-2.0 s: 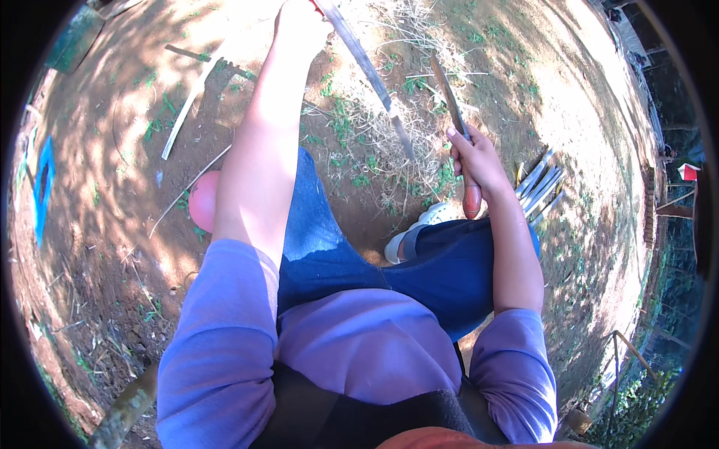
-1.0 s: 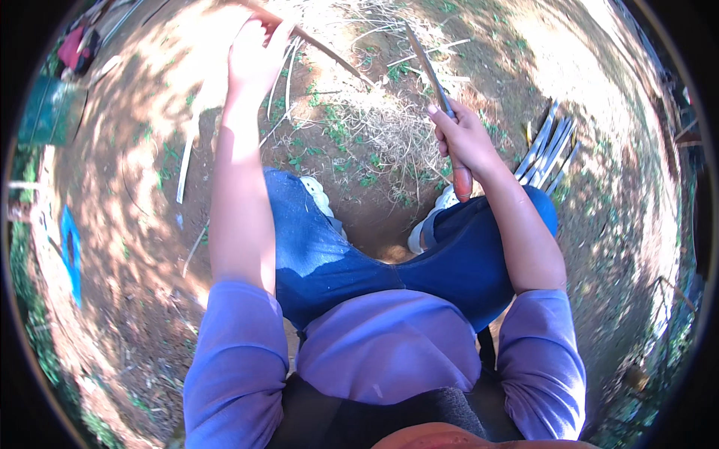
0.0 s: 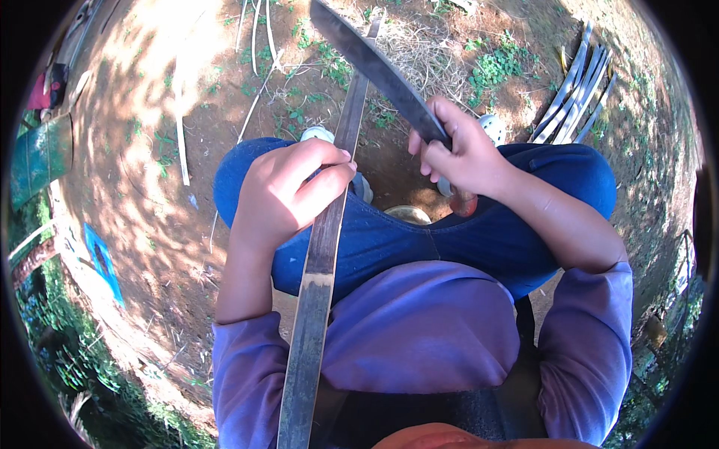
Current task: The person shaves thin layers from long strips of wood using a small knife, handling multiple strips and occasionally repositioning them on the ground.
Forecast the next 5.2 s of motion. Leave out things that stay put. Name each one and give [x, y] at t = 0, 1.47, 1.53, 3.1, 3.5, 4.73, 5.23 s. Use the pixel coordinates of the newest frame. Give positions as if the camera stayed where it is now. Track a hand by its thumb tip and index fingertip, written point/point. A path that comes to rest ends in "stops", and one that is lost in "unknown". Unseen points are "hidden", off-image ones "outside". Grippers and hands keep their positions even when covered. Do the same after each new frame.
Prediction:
knife with reddish wooden handle: [413, 110] [398, 76] [398, 71] [525, 4] [590, 155] hidden [568, 105]
long dark bamboo strip: [328, 224] [335, 238] [335, 239] outside [494, 30] hidden hidden
long dark bamboo strip: [180, 129] [180, 129] [180, 129] [180, 129] [180, 129] [180, 129] [178, 105]
left hand: [357, 180]/[344, 173] [369, 206]/[342, 204] [369, 207]/[343, 203] [180, 130]/[194, 84] [211, 170]/[220, 158] [206, 164]/[187, 171] [206, 157]/[190, 163]
right hand: [431, 147]/[418, 128] [399, 90]/[397, 92] [399, 84]/[397, 86] [507, 20]/[513, 14] [584, 149]/[579, 157] [571, 117]/[561, 124] [578, 121]/[569, 130]

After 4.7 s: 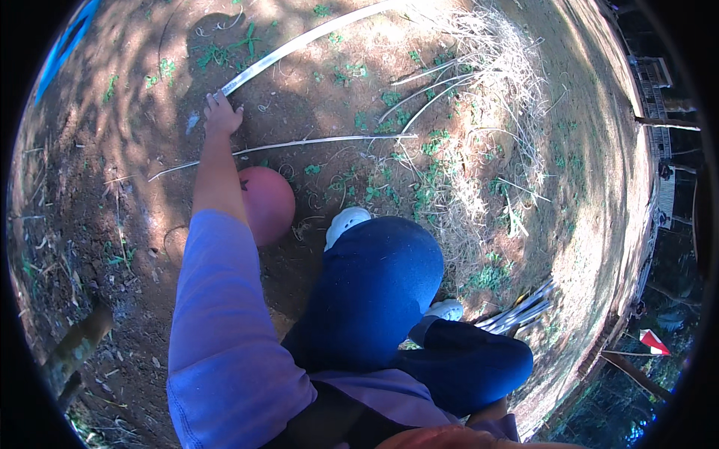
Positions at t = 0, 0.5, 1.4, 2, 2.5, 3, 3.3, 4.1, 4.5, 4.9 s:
knife with reddish wooden handle: hidden [506, 328] [545, 302] [561, 292] [539, 285] [554, 278] [546, 269] [498, 265] [495, 258] [451, 250]
long dark bamboo strip: [309, 37] [302, 41] [421, 108] [513, 179] [588, 163] [612, 163] [592, 150] [510, 170] [499, 165] [487, 179]
left hand: [241, 108]/[218, 89] [246, 103]/[227, 86] [278, 180]/[288, 182] [588, 151]/[607, 102] unknown
right hand: [503, 336]/[492, 335] [505, 341]/[494, 340] [539, 308]/[532, 302] [562, 295]/[554, 280] [538, 289]/[529, 277] [555, 285]/[544, 269] [548, 281]/[536, 265] [503, 266]/[489, 261] [500, 256]/[488, 250] [457, 249]/[445, 242]

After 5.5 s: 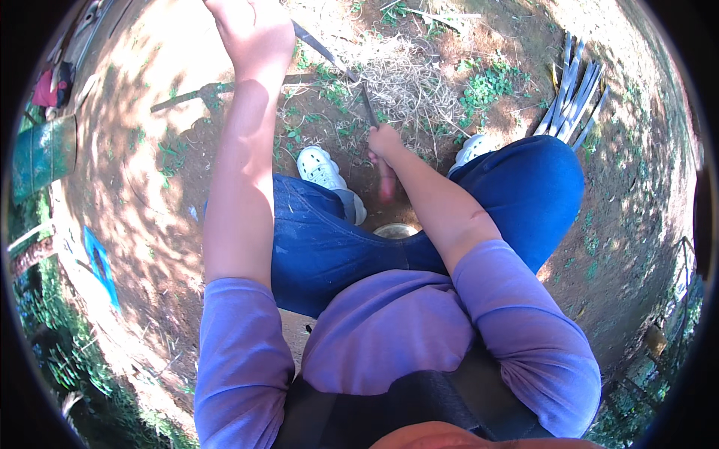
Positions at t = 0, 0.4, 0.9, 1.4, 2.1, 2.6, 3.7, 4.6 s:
knife with reddish wooden handle: [373, 123] [364, 96] [359, 101] [388, 123] [383, 112] [404, 107] [377, 93] [360, 78]
long dark bamboo strip: [309, 40] [260, 9] [261, 7] [237, 11] [205, 7] outside [238, 27] [235, 18]
right hand: [367, 125]/[366, 131] [358, 97]/[355, 103] [351, 111]/[350, 107] [379, 124]/[381, 126] [376, 113]/[373, 118] [394, 106]/[390, 108] [371, 93]/[371, 81] [349, 82]/[345, 64]

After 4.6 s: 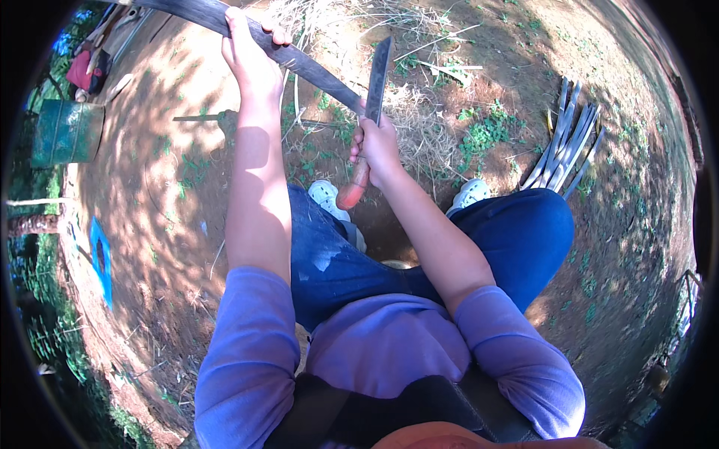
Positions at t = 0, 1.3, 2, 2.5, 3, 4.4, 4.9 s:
knife with reddish wooden handle: [372, 118] [368, 114] [373, 126] [367, 123] [363, 122] [361, 129] [358, 126]
long dark bamboo strip: [281, 53] [328, 99] [326, 95] [321, 105] hidden [318, 84] [316, 90]
left hand: [225, 11]/[254, 15] outside outside outside unknown
right hand: [362, 120]/[361, 105] [354, 119]/[343, 117] [358, 131]/[348, 120] [376, 83]/[335, 107] [369, 97]/[340, 128] [366, 97]/[353, 126] [358, 101]/[354, 124]

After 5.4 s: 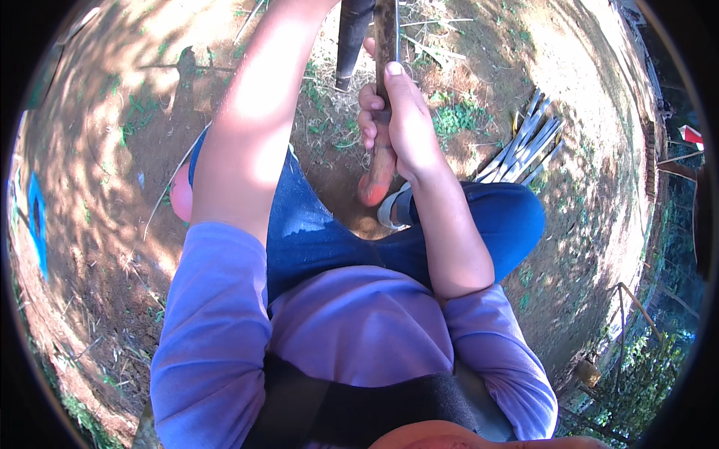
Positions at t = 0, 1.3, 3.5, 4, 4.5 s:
knife with reddish wooden handle: [386, 73] [358, 122] [354, 123] [355, 112] [353, 126]
long dark bamboo strip: [354, 28] [346, 27] hidden hidden [314, 45]
right hand: [398, 62]/[365, 57] [363, 113]/[354, 122] [355, 116]/[348, 126] [352, 111]/[344, 121] [356, 117]/[348, 128]

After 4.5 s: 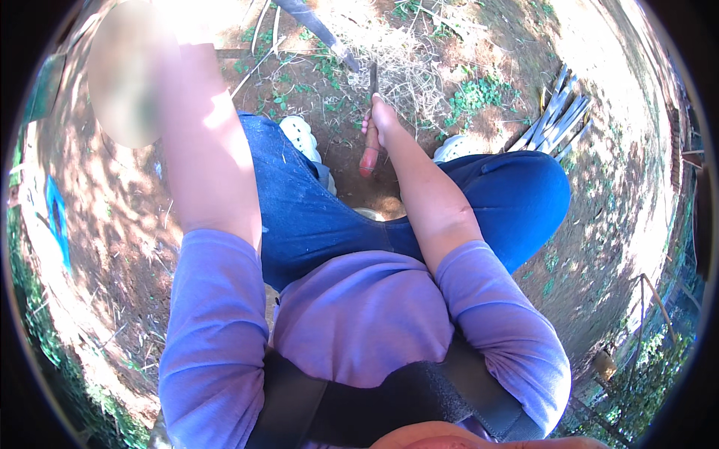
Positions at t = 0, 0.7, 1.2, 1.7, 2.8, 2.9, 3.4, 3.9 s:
knife with reddish wooden handle: [373, 103] [376, 46] [363, 60] [371, 63] [353, 42] [353, 40] [362, 39] [377, 40]
long dark bamboo strip: [309, 20] hidden hidden [328, 37] [319, 1] outside outside outside
right hand: [375, 94]/[368, 105] [391, 2]/[365, 39] [363, 53]/[354, 50] [376, 58]/[364, 82] [354, 40]/[337, 35] [356, 43]/[337, 37] [368, 38]/[354, 61] [388, 15]/outside

